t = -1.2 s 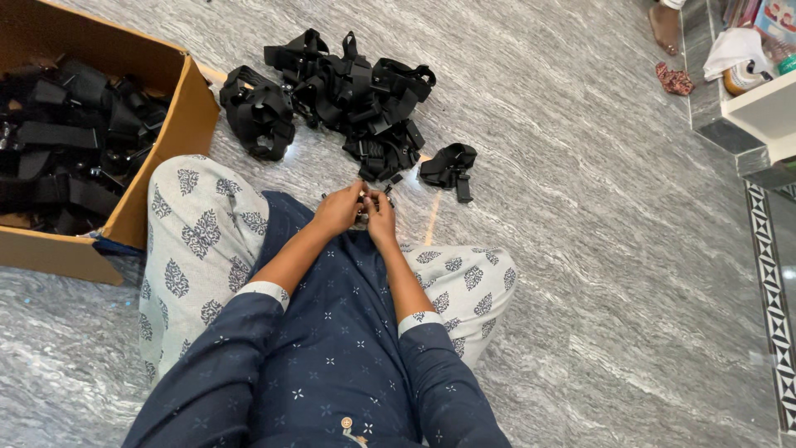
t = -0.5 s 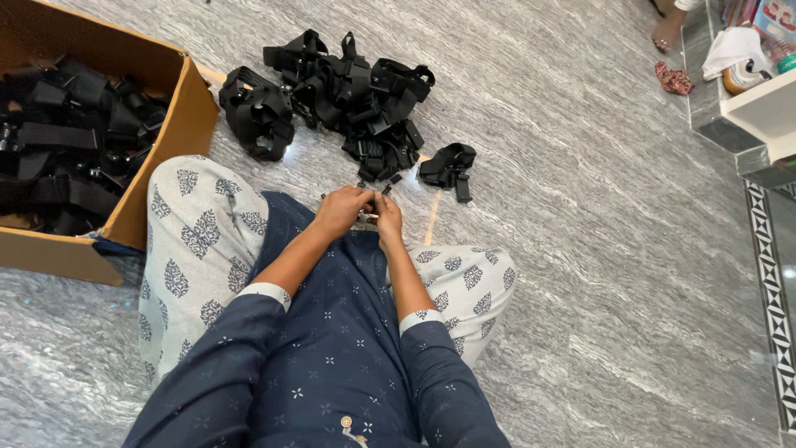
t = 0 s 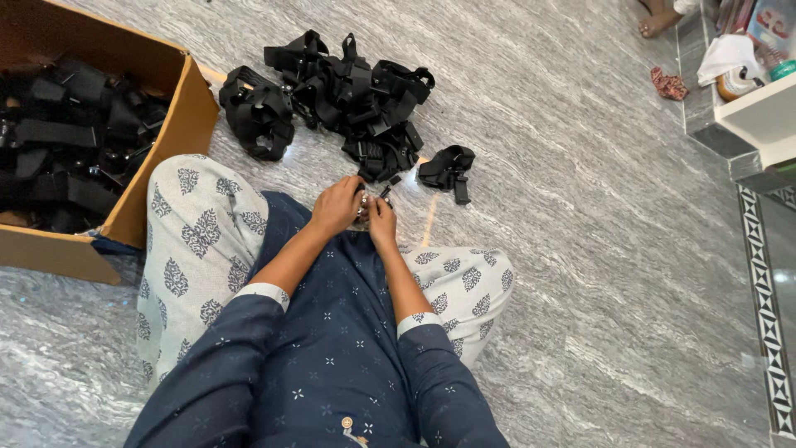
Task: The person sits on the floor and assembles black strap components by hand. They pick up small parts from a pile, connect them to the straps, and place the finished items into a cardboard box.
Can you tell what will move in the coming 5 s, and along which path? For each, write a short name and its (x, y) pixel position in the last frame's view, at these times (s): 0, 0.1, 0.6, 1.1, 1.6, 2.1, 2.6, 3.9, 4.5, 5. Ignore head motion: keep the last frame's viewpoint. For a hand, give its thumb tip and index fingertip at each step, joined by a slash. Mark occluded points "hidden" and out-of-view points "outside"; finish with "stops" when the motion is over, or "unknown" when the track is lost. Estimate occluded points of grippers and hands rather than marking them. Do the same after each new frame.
right hand: (370, 197)/(364, 205) (366, 201)/(364, 206) (357, 224)/(362, 207) (359, 221)/(362, 206) (361, 206)/(366, 197) (361, 205)/(370, 197) (358, 206)/(366, 193) (360, 198)/(364, 194) (364, 194)/(362, 194) (370, 193)/(369, 200)

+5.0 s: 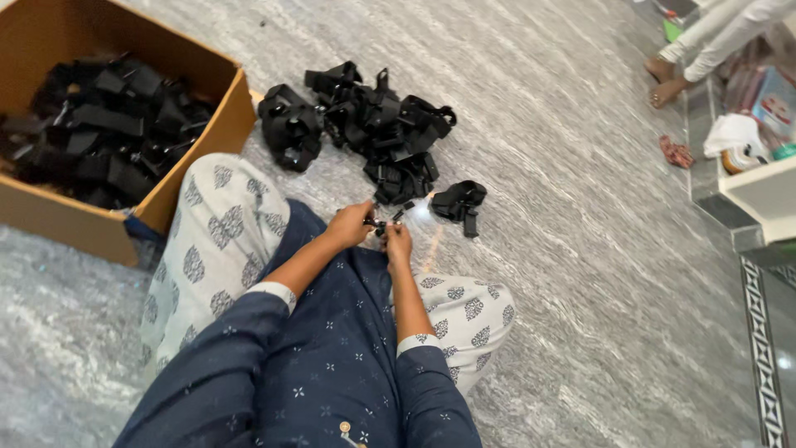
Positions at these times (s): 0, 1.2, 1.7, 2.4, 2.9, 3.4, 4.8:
small black plastic mount clip: (383, 228) (391, 230) (393, 232) (394, 231) (393, 223) (395, 220) (405, 228)
right hand: (387, 220)/(385, 227) (383, 222)/(384, 224) (384, 230)/(390, 221) (386, 229)/(391, 223) (390, 222)/(395, 216) stops

